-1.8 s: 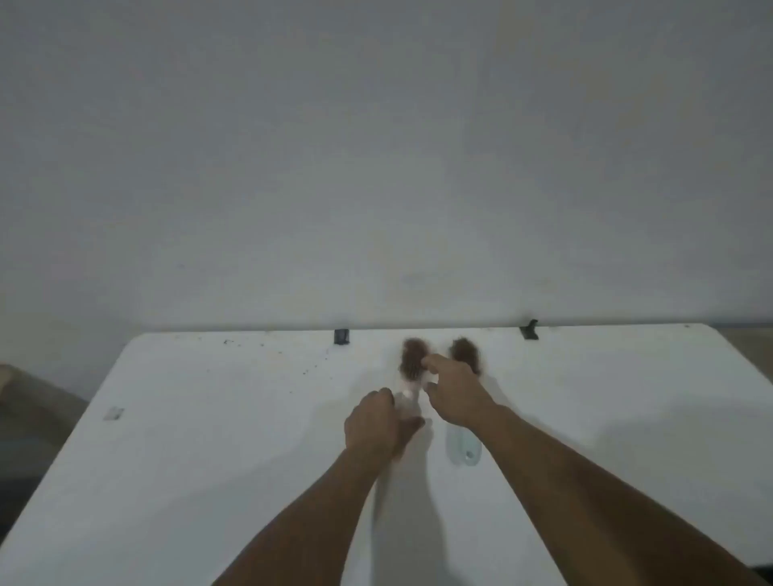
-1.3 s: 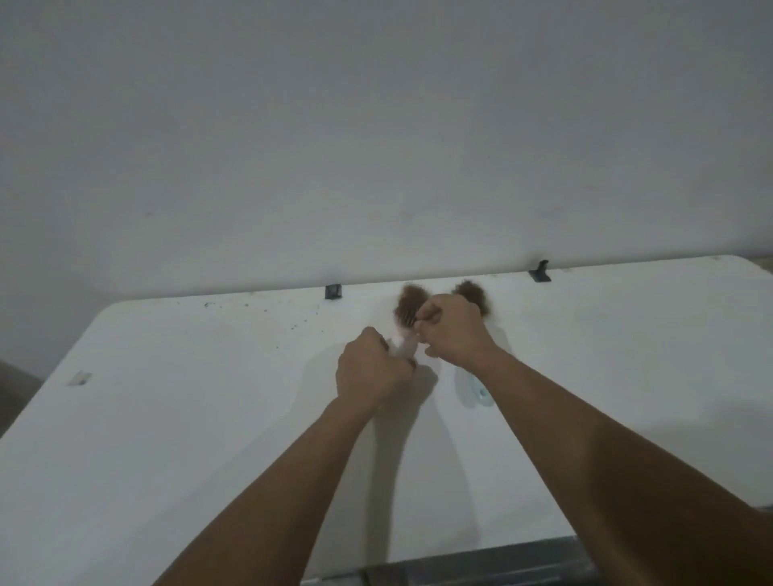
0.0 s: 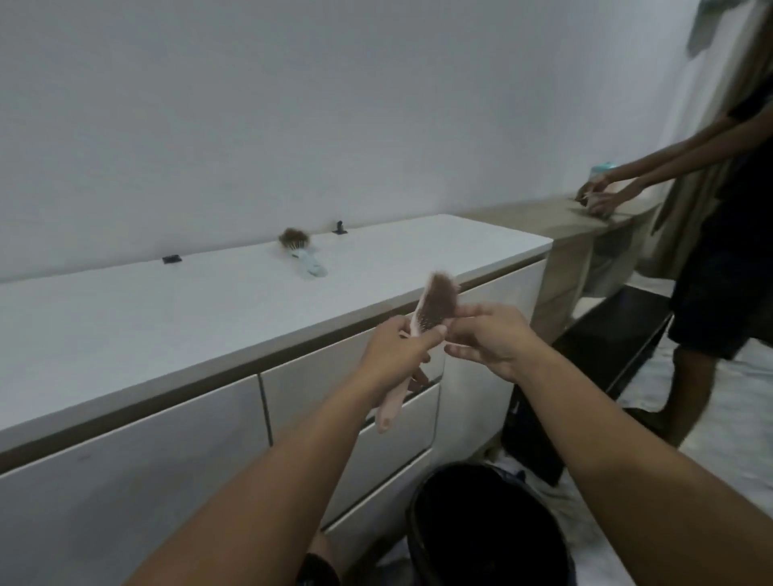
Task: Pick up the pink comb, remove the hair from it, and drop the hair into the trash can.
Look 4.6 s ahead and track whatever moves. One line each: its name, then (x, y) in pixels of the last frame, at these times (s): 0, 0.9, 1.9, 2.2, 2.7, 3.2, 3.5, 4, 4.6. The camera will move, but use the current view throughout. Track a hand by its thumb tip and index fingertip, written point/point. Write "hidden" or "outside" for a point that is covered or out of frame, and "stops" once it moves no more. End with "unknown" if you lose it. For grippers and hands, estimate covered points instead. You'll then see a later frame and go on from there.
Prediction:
pink comb: (412, 347) (459, 506) (462, 541) (463, 535) (460, 531) (457, 532) (456, 535) (454, 542) (459, 537)
brown hair clump: (438, 298) (482, 488) (489, 524) (491, 517) stops
left hand: (444, 327)/(427, 335) (475, 494)/(466, 516) (479, 528)/(471, 549) (477, 524)/(471, 543) (474, 523)/(466, 543) (468, 521)/(460, 545) (467, 520)/(464, 543) (464, 517)/(465, 543) (470, 509)/(469, 534)
right hand: (445, 332)/(444, 319) (496, 493)/(487, 465) (501, 520)/(490, 512) (500, 521)/(493, 497) (498, 517)/(494, 495) (502, 518)/(499, 506) (486, 532)/(480, 512) (479, 530)/(475, 504) (481, 533)/(477, 512)

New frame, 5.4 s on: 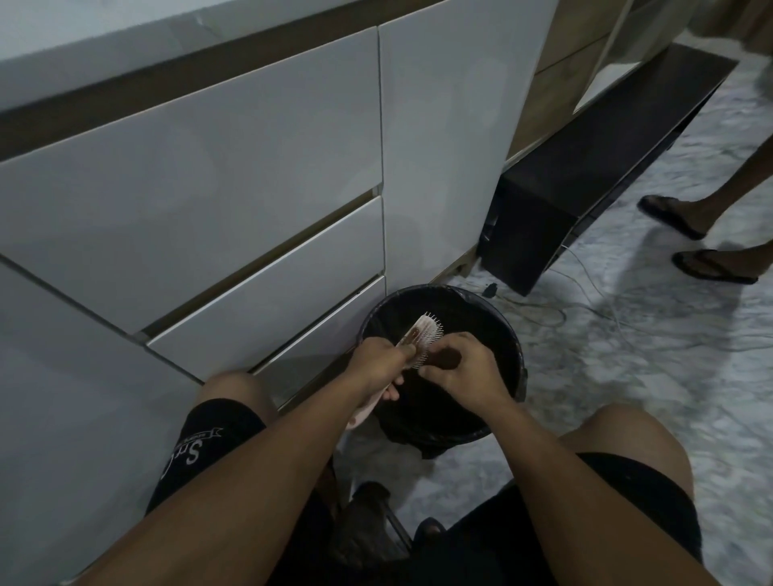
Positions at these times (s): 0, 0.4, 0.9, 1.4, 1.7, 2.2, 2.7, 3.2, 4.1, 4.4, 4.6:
pink comb: (397, 367) (400, 367) (399, 364) (398, 363) (400, 357) (400, 358) (406, 356) (404, 359) (412, 358) (412, 360) (407, 355)
brown hair clump: (430, 355) (427, 365) (423, 366) (423, 359) (422, 366) (422, 362) (426, 362) (427, 368) (435, 366) (437, 370) (433, 372)
left hand: (412, 345)/(408, 365) (415, 346)/(410, 368) (414, 345)/(409, 364) (411, 349)/(410, 363) (408, 339)/(404, 359) (405, 336)/(407, 358) (404, 343)/(412, 356) (407, 348)/(412, 359) (415, 353)/(420, 349) (413, 353)/(417, 350) (408, 348)/(413, 350)
right hand: (421, 372)/(428, 353) (436, 364)/(439, 370) (430, 363)/(436, 352) (419, 364)/(420, 341) (431, 357)/(427, 354) (427, 357)/(423, 350) (434, 358)/(432, 342) (436, 360)/(434, 358) (433, 344)/(441, 340) (438, 355)/(438, 345) (435, 361)/(432, 354)

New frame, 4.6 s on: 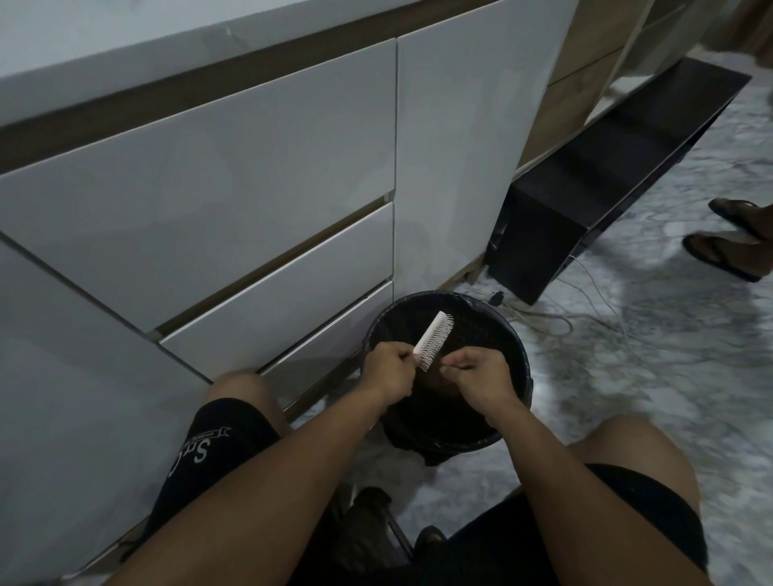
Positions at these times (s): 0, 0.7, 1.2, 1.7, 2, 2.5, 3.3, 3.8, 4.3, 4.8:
pink comb: (414, 361) (413, 354) (403, 355) (406, 365) (414, 370) (410, 375) (408, 378) (404, 375) (406, 370) (409, 366)
left hand: (415, 354)/(420, 356) (412, 346)/(418, 348) (403, 342)/(410, 344) (404, 360)/(411, 358) (413, 370)/(423, 363) (407, 382)/(421, 367) (406, 384)/(421, 373) (403, 375)/(413, 377) (401, 366)/(412, 369) (402, 366)/(418, 367)
right hand: (442, 368)/(439, 361) (442, 363)/(448, 354) (445, 378)/(444, 376) (434, 349)/(434, 358) (433, 361)/(431, 373) (441, 351)/(437, 365) (448, 335)/(449, 335) (479, 345)/(476, 336) (449, 337)/(447, 341) (428, 349)/(432, 341)

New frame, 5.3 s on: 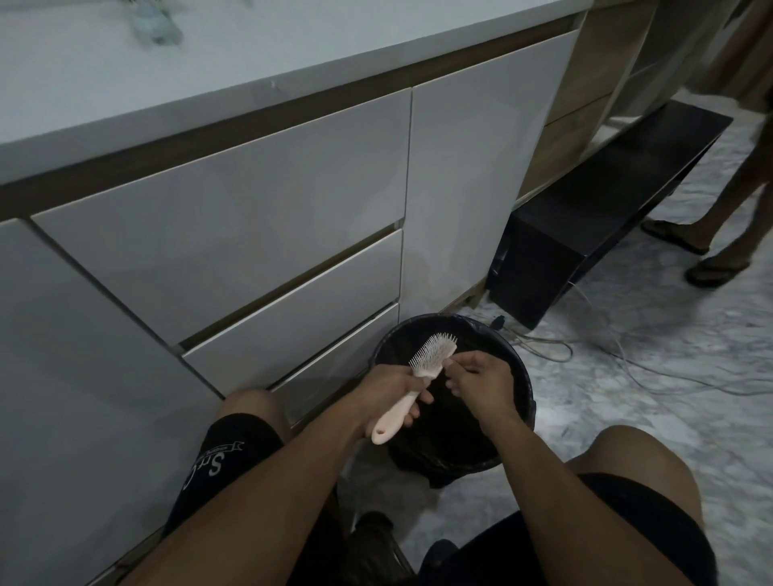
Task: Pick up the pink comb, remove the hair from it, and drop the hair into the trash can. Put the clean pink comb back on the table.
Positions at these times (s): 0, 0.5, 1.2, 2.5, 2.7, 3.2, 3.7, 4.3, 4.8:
pink comb: (417, 384) (410, 386) (399, 356) outside outside outside outside stops
left hand: (424, 383)/(432, 385) (415, 390)/(422, 391) (401, 372)/(409, 351) outside outside outside outside outside outside/(133, 10)
right hand: (449, 362)/(448, 358) (465, 350)/(459, 342) (444, 306)/(440, 310) outside outside outside outside outside outside

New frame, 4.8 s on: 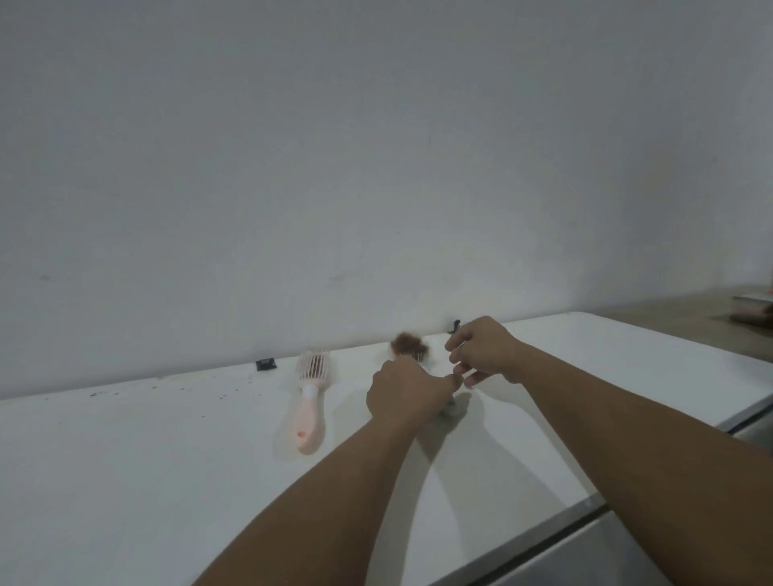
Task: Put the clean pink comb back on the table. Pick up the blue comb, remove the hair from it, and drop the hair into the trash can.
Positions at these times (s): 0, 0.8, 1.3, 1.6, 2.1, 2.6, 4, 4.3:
light blue comb: (431, 383) (426, 368) (529, 407) (669, 536) outside outside outside outside
brown hair clump: (408, 346) (427, 337) (554, 338) (715, 439) outside outside outside outside
left hand: (461, 372)/(422, 381) (435, 379)/(425, 379) (537, 461)/(544, 426) (727, 572)/(705, 544) outside outside outside outside
right hand: (458, 357)/(449, 355) (434, 341)/(433, 334) (558, 361)/(552, 354) (727, 477)/(708, 453) outside outside outside outside

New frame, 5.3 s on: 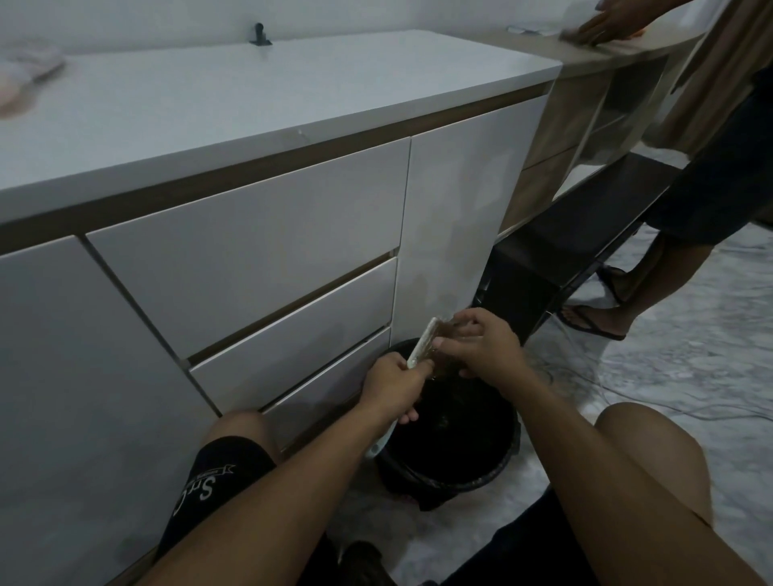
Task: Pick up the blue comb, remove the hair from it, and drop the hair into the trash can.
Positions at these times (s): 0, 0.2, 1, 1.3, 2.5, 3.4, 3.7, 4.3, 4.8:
light blue comb: (407, 378) (397, 380) (406, 377) (401, 375) (411, 362) (409, 361) (404, 362) (410, 362) (410, 365)
brown hair clump: (444, 341) (437, 336) (434, 332) (437, 332) (442, 317) (443, 315) (436, 316) (448, 321) (448, 327)
left hand: (431, 359)/(417, 375) (419, 354)/(410, 371) (415, 345)/(424, 365) (409, 360)/(413, 369) (418, 344)/(424, 356) (413, 343)/(422, 357) (408, 345)/(419, 357) (416, 345)/(424, 358) (415, 348)/(424, 361)
right hand: (436, 343)/(452, 320) (465, 337)/(469, 323) (434, 346)/(436, 334) (441, 357)/(440, 354) (425, 350)/(446, 335) (441, 348)/(462, 329) (436, 350)/(453, 330) (438, 351)/(459, 324) (439, 341)/(455, 320)

